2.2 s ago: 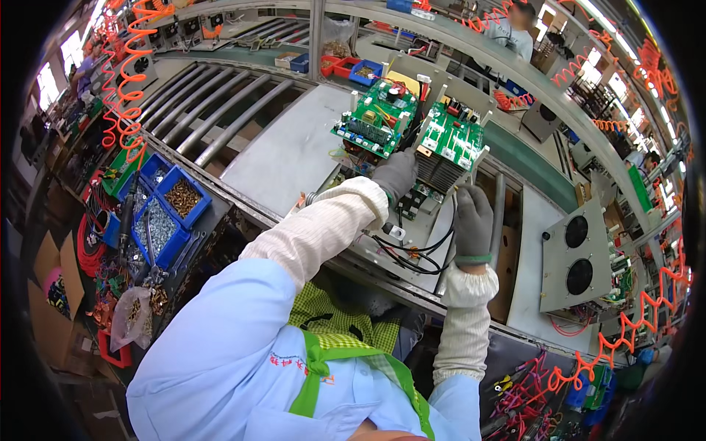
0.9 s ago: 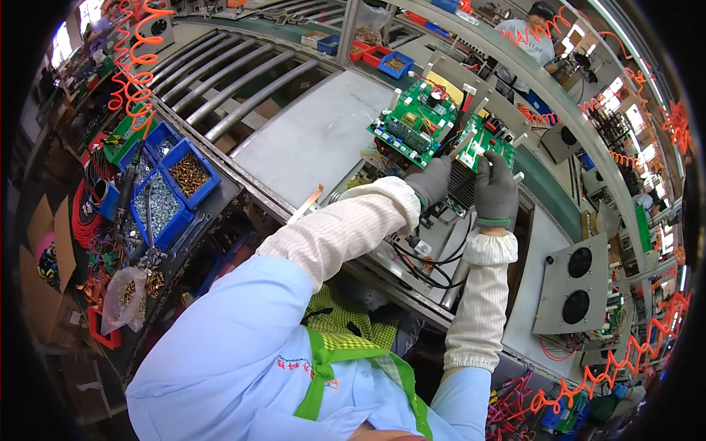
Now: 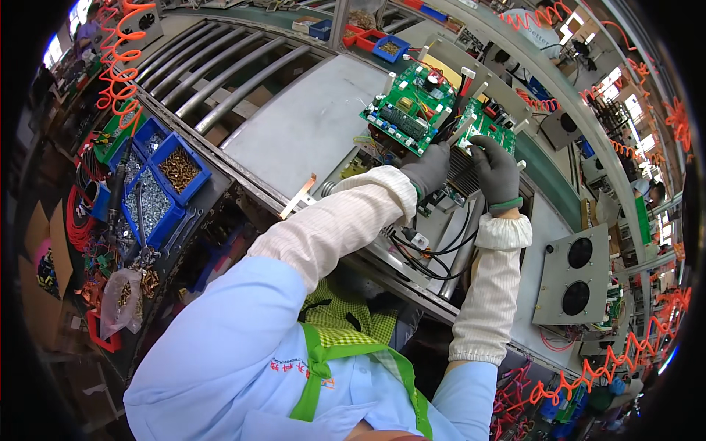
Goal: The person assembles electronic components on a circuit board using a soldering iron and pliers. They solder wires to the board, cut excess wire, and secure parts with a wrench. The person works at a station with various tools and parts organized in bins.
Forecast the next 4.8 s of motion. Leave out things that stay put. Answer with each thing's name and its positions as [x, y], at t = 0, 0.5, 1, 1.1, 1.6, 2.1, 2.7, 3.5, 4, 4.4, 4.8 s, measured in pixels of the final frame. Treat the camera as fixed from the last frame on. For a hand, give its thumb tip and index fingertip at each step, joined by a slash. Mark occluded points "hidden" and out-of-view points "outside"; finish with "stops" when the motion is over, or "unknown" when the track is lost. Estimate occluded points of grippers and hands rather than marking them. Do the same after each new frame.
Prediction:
left hand: [443, 162]/[441, 156] [448, 164]/[446, 158] [446, 163]/[444, 161] [452, 165]/[448, 162] [449, 165]/[445, 161] [436, 170]/[426, 164] [445, 176]/[441, 190] [448, 166]/[461, 169] [460, 180]/[462, 189] [466, 174]/[466, 193] [462, 192]/[464, 198]
right hand: [478, 150]/[477, 142] [482, 152]/[481, 145] [476, 153]/[476, 146] [478, 156]/[478, 149] [473, 152]/[473, 144] [470, 180]/[476, 166] [452, 195]/[460, 186] [460, 197]/[463, 187] [477, 193]/[472, 187] [472, 191]/[468, 188] [469, 196]/[469, 188]

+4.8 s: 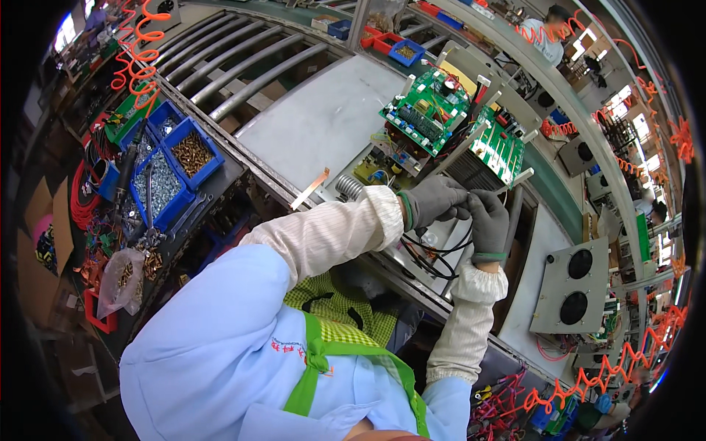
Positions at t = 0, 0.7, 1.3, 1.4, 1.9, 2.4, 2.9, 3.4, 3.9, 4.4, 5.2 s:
black pneumatic screwdriver: hidden [499, 436] [499, 436] [498, 434] outside [618, 240] [593, 143] [591, 142] [580, 129] [570, 110] [566, 109]
black wires: [442, 249] [438, 254] [445, 256] [450, 256] [450, 254] [457, 247] [456, 241] stops
left hand: [469, 193]/[471, 199] [458, 164]/[461, 170] [467, 163]/[471, 167] [469, 167]/[474, 169] [466, 160]/[470, 162] [469, 161]/[472, 162] [473, 160]/[475, 161] [473, 160]/[476, 160] [473, 158]/[475, 159] [478, 164]/[482, 158] [470, 156]/[476, 159]
right hand: [476, 197]/[476, 190] [491, 246]/[508, 233] [455, 423]/[471, 436] [451, 425]/[472, 436] [523, 438]/outside [619, 210]/[631, 202] [588, 110]/[592, 106] [592, 109]/[594, 106] [572, 96]/[573, 90] [556, 77]/[559, 82] [554, 80]/[555, 85]

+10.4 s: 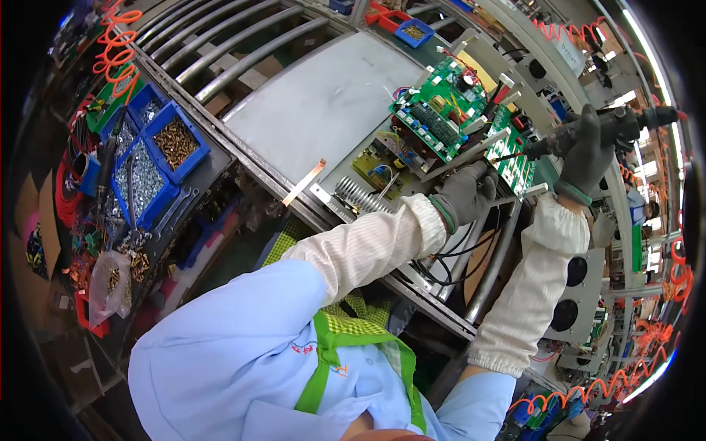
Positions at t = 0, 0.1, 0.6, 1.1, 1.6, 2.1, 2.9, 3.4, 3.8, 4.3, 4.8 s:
black pneumatic screwdriver: [590, 135] [592, 129] [590, 126] [588, 120] [587, 117] [584, 113] [465, 279] [444, 273] [462, 288] [457, 287] [452, 285]
black wires: [458, 252] [458, 252] [464, 254] [464, 253] [466, 250] [467, 251] [479, 271] stops
left hand: [482, 160]/[486, 160] [482, 158]/[484, 158] [480, 158]/[483, 160] [479, 158]/[484, 159] [477, 164]/[485, 163] [479, 186]/[489, 183] [476, 209]/[488, 217] [440, 176]/[469, 208] [441, 182]/[468, 209] [390, 178]/[414, 191] [297, 203]/[274, 204]
right hand: [590, 109]/[581, 111] [583, 105]/[576, 113] [581, 106]/[575, 105] [579, 97]/[571, 103] [580, 94]/[575, 97] [577, 95]/[572, 97] [462, 272]/[471, 266] [446, 279]/[462, 273] [484, 275]/[498, 265] [432, 245]/[436, 235] [443, 235]/[438, 226]

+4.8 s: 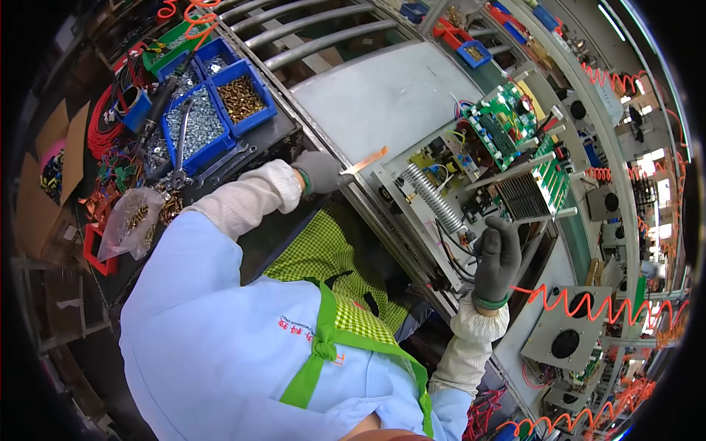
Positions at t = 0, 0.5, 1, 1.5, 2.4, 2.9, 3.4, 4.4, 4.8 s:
flat copper strip: [364, 163] [434, 145] [535, 227] [535, 214] hidden hidden hidden hidden hidden
black wires: [456, 249] [456, 249] [456, 249] [456, 249] [456, 249] [456, 249] [456, 249] [496, 260] [491, 260]
left hand: [351, 181]/[326, 178] [424, 181]/[409, 183] [524, 205]/[526, 204] [541, 200]/[542, 213] [547, 199]/[545, 213] [548, 200]/[546, 212] [551, 200]/[544, 216] [534, 220]/[541, 227] [531, 231]/[528, 240]
right hand: [491, 230]/[487, 222] [463, 217]/[483, 197] [540, 226]/[544, 230] [521, 215]/[525, 218] [558, 228]/[562, 222] [557, 211]/[558, 209] [550, 218]/[556, 206] [540, 234]/[547, 229] [536, 239]/[533, 231]

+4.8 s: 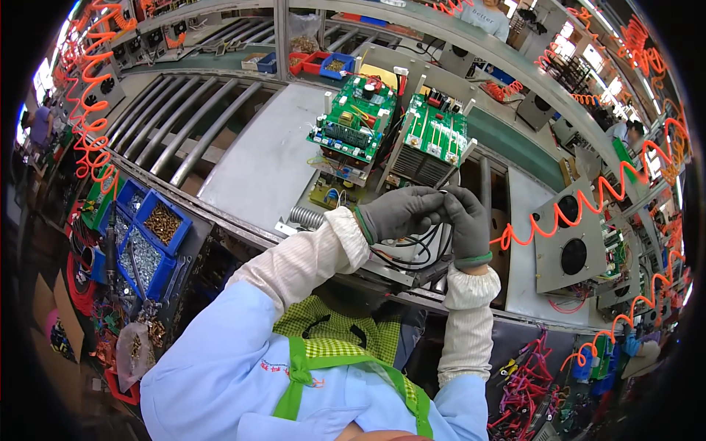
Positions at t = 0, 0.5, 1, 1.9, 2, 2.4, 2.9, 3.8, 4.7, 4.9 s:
black pneumatic screwdriver: [431, 272] [431, 272] [431, 272] [436, 264] [439, 264] [483, 269] [474, 251] [550, 170] [515, 121] [494, 93]
black wires: [417, 244] [412, 250] [419, 248] [429, 237] stops
left hand: [440, 194]/[444, 203] [448, 195]/[452, 205] [451, 198]/[456, 205] [442, 169]/[446, 174] [447, 169]/[450, 173] [432, 165]/[439, 170] [440, 168]/[446, 170] [448, 163]/[454, 165] stops
right hand: [451, 197]/[445, 192] [460, 193]/[455, 188] [462, 201]/[460, 194] [455, 242]/[449, 243] [458, 244]/[452, 244] [520, 247]/[520, 230] [477, 240]/[483, 223] [556, 153]/[567, 130] [519, 102]/[519, 96] [500, 69]/[500, 82]

